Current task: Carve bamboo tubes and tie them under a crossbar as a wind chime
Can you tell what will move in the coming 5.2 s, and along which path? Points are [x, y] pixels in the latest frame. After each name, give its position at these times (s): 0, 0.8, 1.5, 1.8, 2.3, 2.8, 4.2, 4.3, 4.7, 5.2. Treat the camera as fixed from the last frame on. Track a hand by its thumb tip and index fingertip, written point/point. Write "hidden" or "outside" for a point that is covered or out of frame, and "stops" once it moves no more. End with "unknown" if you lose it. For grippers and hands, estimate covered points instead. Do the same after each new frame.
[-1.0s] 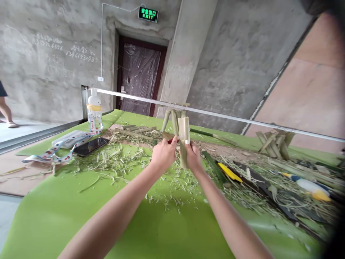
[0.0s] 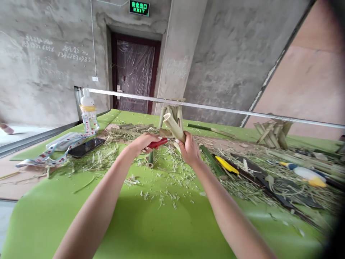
red utility knife: [157, 143] [170, 137] [138, 128] [148, 133] [164, 139] [164, 139] [160, 137] [161, 137] [161, 131] [134, 126]
wide carved bamboo tube: [175, 129] [179, 136] [176, 139] [182, 133] [177, 129] [178, 126] [178, 126] [180, 129] [177, 139] [171, 147]
left hand: [161, 139]/[162, 145] [168, 143]/[170, 134] [140, 129]/[141, 128] [151, 129]/[154, 127] [164, 140]/[168, 137] [166, 142]/[169, 135] [161, 139]/[165, 136] [162, 140]/[166, 135] [159, 136]/[160, 128] [136, 130]/[136, 125]
right hand: [177, 139]/[180, 132] [181, 135]/[178, 138] [181, 135]/[169, 142] [184, 134]/[178, 133] [178, 139]/[180, 129] [181, 137]/[184, 127] [178, 136]/[178, 127] [179, 134]/[179, 128] [177, 135]/[172, 139] [172, 140]/[167, 145]

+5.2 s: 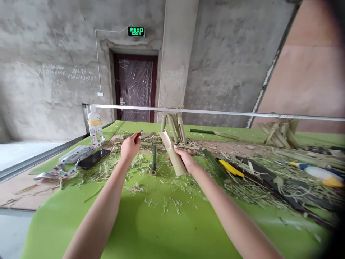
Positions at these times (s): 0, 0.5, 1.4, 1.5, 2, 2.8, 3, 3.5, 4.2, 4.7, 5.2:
red utility knife: [137, 136] [155, 143] [159, 144] [156, 142] [131, 140] [162, 143] [162, 143] [157, 141] [131, 141] [130, 152] [134, 161]
wide carved bamboo tube: [173, 153] [170, 153] [175, 154] [173, 156] [165, 162] [181, 153] [177, 154] [172, 156] [178, 158] [179, 161] [178, 161]
bamboo wind chime (crossbar with three tied tubes): hidden hidden hidden hidden hidden hidden hidden [138, 138] [138, 138] [138, 138] [137, 130]
left hand: [139, 139]/[139, 135] [155, 145]/[155, 137] [159, 147]/[158, 137] [157, 146]/[155, 137] [135, 142]/[137, 140] [161, 147]/[161, 137] [161, 147]/[161, 138] [157, 145]/[157, 137] [130, 142]/[130, 141] [133, 154]/[131, 155] unknown
right hand: [173, 146]/[169, 152] [169, 147]/[167, 153] [176, 145]/[168, 151] [174, 146]/[167, 153] [169, 150]/[163, 157] [180, 144]/[171, 150] [179, 145]/[170, 153] [170, 148]/[170, 155] [176, 150]/[174, 154] [172, 157]/[175, 157] [171, 155]/[173, 157]

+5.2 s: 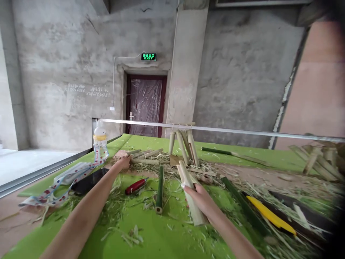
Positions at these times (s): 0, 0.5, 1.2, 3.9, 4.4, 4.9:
red utility knife: [136, 186] [136, 186] [136, 186] hidden [135, 187] [147, 167]
wide carved bamboo tube: [191, 194] [192, 194] [194, 191] [192, 193] [191, 177] [191, 180]
bamboo wind chime (crossbar with three tied tubes): [143, 149] [143, 141] [141, 139] [126, 168] stops
right hand: [182, 185]/[184, 187] [184, 187]/[186, 189] [186, 183]/[189, 188] [188, 200]/[190, 184] [191, 191]/[190, 173] [190, 189]/[187, 177]

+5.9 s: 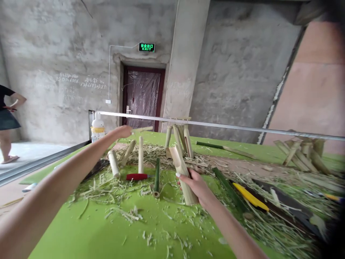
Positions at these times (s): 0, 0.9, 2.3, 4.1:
wide carved bamboo tube: [183, 175] [146, 153] [150, 162] [112, 203]
bamboo wind chime (crossbar with three tied tubes): [130, 150] [154, 123] [162, 134] [148, 140]
slender carved bamboo tube: hidden [214, 196] hidden [188, 172]
left hand: [133, 134]/[134, 134] [159, 78]/[157, 80] [164, 87]/[162, 91] [158, 98]/[157, 99]
right hand: [177, 176]/[179, 170] [148, 153]/[150, 141] [158, 167]/[143, 173] [190, 171]/[189, 174]

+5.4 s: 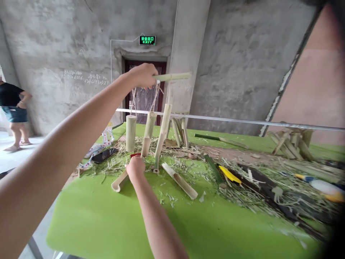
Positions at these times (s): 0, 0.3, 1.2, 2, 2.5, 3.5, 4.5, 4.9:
wide carved bamboo tube: [122, 179] [132, 177] [175, 121] [176, 143] [169, 174] stops
bamboo wind chime (crossbar with three tied tubes): [149, 122] [143, 124] [153, 139] [154, 135] [154, 138] [154, 158] [156, 163] [157, 166]
left hand: [158, 86]/[155, 86] [146, 87]/[146, 86] [149, 100]/[149, 104] [154, 100]/[156, 101] [157, 103]/[159, 103] [151, 140]/[158, 132] [156, 143]/[160, 141] [159, 149]/[163, 147]
right hand: [126, 166]/[133, 160] [130, 168]/[133, 166] [173, 122]/[174, 116] [172, 143]/[174, 137] [174, 128]/[172, 120] [167, 138]/[170, 135] [173, 150]/[171, 149] [171, 150]/[171, 152]

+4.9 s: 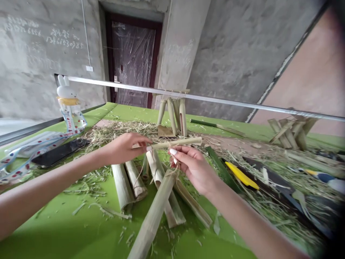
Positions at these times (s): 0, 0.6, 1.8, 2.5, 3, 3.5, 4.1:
wide carved bamboo tube: [166, 191] [166, 191] [166, 191] [166, 191] [178, 188] [194, 159] [189, 164]
bamboo wind chime (crossbar with three tied tubes): [143, 180] [142, 186] [135, 179] [124, 171] [138, 153] [143, 159] [150, 168]
left hand: [148, 148]/[154, 143] [153, 163]/[160, 161] [135, 142]/[137, 141] [114, 135]/[115, 134] [154, 113]/[153, 111] unknown
right hand: [170, 153]/[168, 153] [159, 169]/[158, 168] [235, 175]/[235, 175] [231, 161]/[231, 163] [160, 172]/[164, 159] [184, 150]/[184, 148] [187, 140]/[187, 145]

